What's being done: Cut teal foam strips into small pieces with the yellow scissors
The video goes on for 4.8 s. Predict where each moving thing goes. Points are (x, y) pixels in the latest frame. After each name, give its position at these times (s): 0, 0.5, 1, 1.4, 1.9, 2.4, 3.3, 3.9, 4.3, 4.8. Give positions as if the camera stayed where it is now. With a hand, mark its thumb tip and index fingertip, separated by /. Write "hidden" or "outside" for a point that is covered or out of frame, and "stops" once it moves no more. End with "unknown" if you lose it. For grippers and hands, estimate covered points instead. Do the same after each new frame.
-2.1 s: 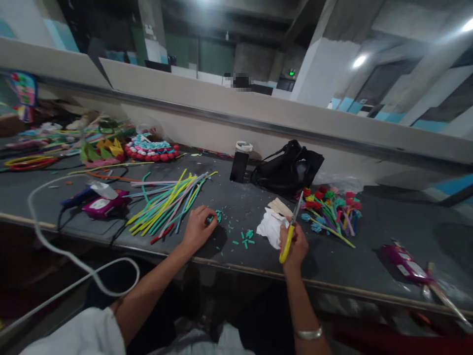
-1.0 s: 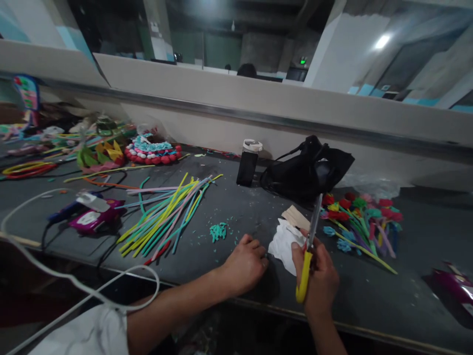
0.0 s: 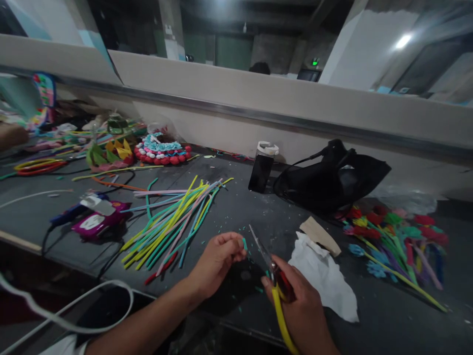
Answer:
yellow-handled scissors: (273, 279) (288, 281) (293, 277) (293, 279) (294, 289) (280, 294) (281, 295) (280, 298) (297, 290) (295, 289)
small teal strip piece: (245, 244) (267, 278) (269, 285) (268, 285) (245, 249) (246, 249) (246, 251) (246, 251) (257, 272) (271, 302)
left hand: (244, 248)/(244, 248) (269, 285)/(263, 285) (271, 295)/(271, 287) (272, 294)/(268, 290) (250, 257)/(246, 256) (248, 255)/(246, 254) (249, 258)/(246, 258) (249, 258)/(245, 257) (261, 279)/(257, 276) (273, 310)/(273, 305)
right hand: (269, 279)/(271, 259) (266, 284)/(272, 261) (276, 285)/(276, 262) (273, 290)/(276, 266) (278, 288)/(284, 268) (276, 296)/(275, 275) (287, 304)/(279, 279) (282, 302)/(275, 281) (275, 291)/(276, 272) (275, 301)/(277, 277)

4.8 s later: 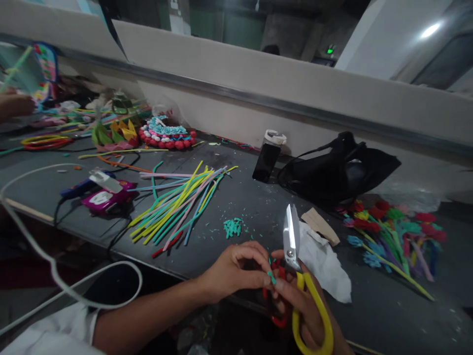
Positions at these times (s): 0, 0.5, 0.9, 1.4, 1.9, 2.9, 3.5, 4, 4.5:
yellow-handled scissors: (294, 268) (297, 270) (298, 281) (281, 274) (282, 274) (296, 275) (299, 274) (291, 279) (280, 281)
small teal strip piece: (271, 277) (270, 273) (270, 270) (250, 234) (249, 235) (271, 282) (271, 272) (257, 245) (251, 236)
left hand: (274, 283)/(273, 279) (276, 280)/(271, 277) (274, 275)/(268, 270) (251, 237)/(250, 236) (250, 241)/(247, 238) (271, 284)/(275, 284) (275, 277)/(271, 275) (260, 249)/(258, 250) (253, 239)/(252, 241)
right hand: (275, 276)/(276, 257) (272, 276)/(279, 258) (281, 273)/(283, 264) (289, 277)/(279, 258) (297, 283)/(280, 258) (271, 283)/(277, 260) (273, 275)/(282, 258) (279, 276)/(283, 257) (278, 279)/(276, 262)

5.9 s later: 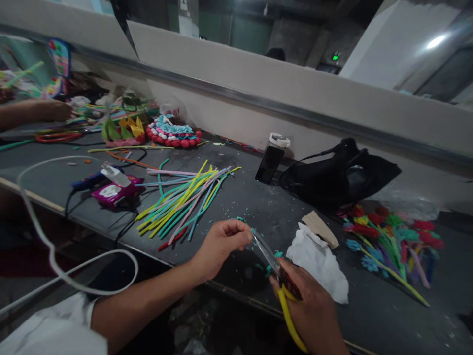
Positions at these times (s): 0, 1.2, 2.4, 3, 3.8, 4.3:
yellow-handled scissors: (279, 279) (279, 282) (301, 288) (302, 278) (305, 274) (291, 281)
small teal strip piece: (253, 233) (256, 239) (273, 274) (271, 273) (273, 275) (256, 241)
left hand: (254, 235)/(251, 239) (257, 241)/(255, 243) (276, 275)/(271, 273) (274, 275)/(267, 275) (277, 276)/(270, 275) (259, 245)/(253, 244)
right hand: (275, 278)/(275, 261) (272, 279)/(271, 266) (282, 279)/(286, 265) (275, 276)/(284, 258) (276, 276)/(286, 259) (280, 276)/(284, 262)

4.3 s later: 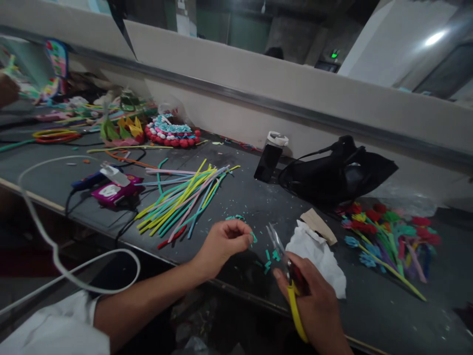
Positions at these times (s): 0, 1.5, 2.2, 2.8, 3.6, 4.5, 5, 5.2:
yellow-handled scissors: (288, 276) (291, 273) (295, 272) (298, 279) (288, 281) (279, 281) (280, 283) (292, 278)
small teal strip piece: (254, 238) (267, 277) (268, 276) (271, 270) (259, 250) (252, 240) (253, 240) (245, 225)
left hand: (256, 241)/(251, 240) (264, 280)/(266, 280) (269, 279)/(267, 280) (274, 272)/(267, 271) (260, 253)/(255, 253) (255, 244)/(248, 244) (254, 244)/(247, 242) (248, 234)/(244, 235)
right hand: (278, 272)/(282, 258) (270, 280)/(271, 263) (271, 277)/(278, 259) (279, 273)/(284, 261) (275, 274)/(278, 260) (276, 281)/(274, 267) (276, 282)/(275, 268) (281, 275)/(286, 263)

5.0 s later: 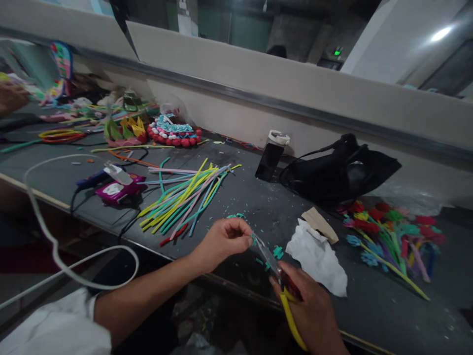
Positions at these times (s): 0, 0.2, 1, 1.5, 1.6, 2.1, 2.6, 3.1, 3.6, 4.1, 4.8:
yellow-handled scissors: (280, 280) (293, 275) (318, 276) (296, 264) (294, 266) (298, 263) (297, 265) (300, 273) (280, 279) (281, 280) (300, 271)
small teal strip piece: (253, 238) (245, 223) hidden hidden hidden hidden hidden hidden hidden hidden hidden
small teal strip piece: hidden hidden (265, 261) (272, 263) (271, 262) (276, 268) (270, 276) (273, 266) (258, 233) (258, 233) (279, 282)
left hand: (255, 241)/(248, 240) (249, 232)/(244, 232) (260, 265)/(258, 262) (268, 266)/(268, 269) (268, 270)/(268, 272) (282, 281)/(274, 277) (265, 280)/(265, 279) (271, 273)/(268, 271) (260, 240)/(257, 239) (261, 241)/(258, 240) (280, 288)/(281, 289)
right hand: (277, 279)/(275, 265) (282, 272)/(286, 261) (298, 274)/(299, 262) (275, 264)/(279, 249) (274, 264)/(278, 249) (279, 266)/(278, 251) (274, 269)/(280, 250) (280, 269)/(285, 255) (274, 277)/(277, 262) (277, 280)/(275, 262) (280, 277)/(281, 261)

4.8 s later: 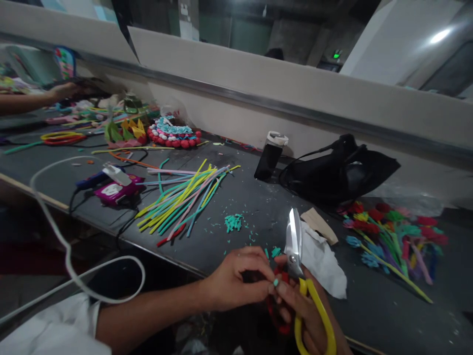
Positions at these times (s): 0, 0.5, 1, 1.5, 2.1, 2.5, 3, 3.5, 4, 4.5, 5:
yellow-handled scissors: (297, 272) (301, 270) (301, 268) (308, 268) (300, 273) (280, 282) (281, 283) (279, 286) (296, 274) (302, 269) (307, 273)
small teal strip piece: (276, 283) (274, 276) (275, 280) (273, 270) (268, 262) (253, 235) (253, 235) (254, 235) (267, 260) (273, 274) (274, 273)
left hand: (276, 289)/(277, 290) (271, 280)/(274, 285) (274, 284)/(276, 286) (274, 275)/(271, 274) (271, 265)/(266, 264) (255, 240)/(252, 238) (256, 242)/(252, 241) (256, 242)/(254, 240) (271, 267)/(268, 264) (276, 278)/(275, 277) (277, 276)/(273, 274)
right hand: (276, 277)/(278, 261) (275, 276)/(282, 259) (279, 277)/(279, 259) (279, 271)/(290, 253) (278, 275)/(280, 258) (278, 280)/(277, 264) (290, 285)/(280, 263) (280, 286)/(275, 268) (278, 278)/(278, 258) (278, 276)/(282, 255) (279, 273)/(288, 255)

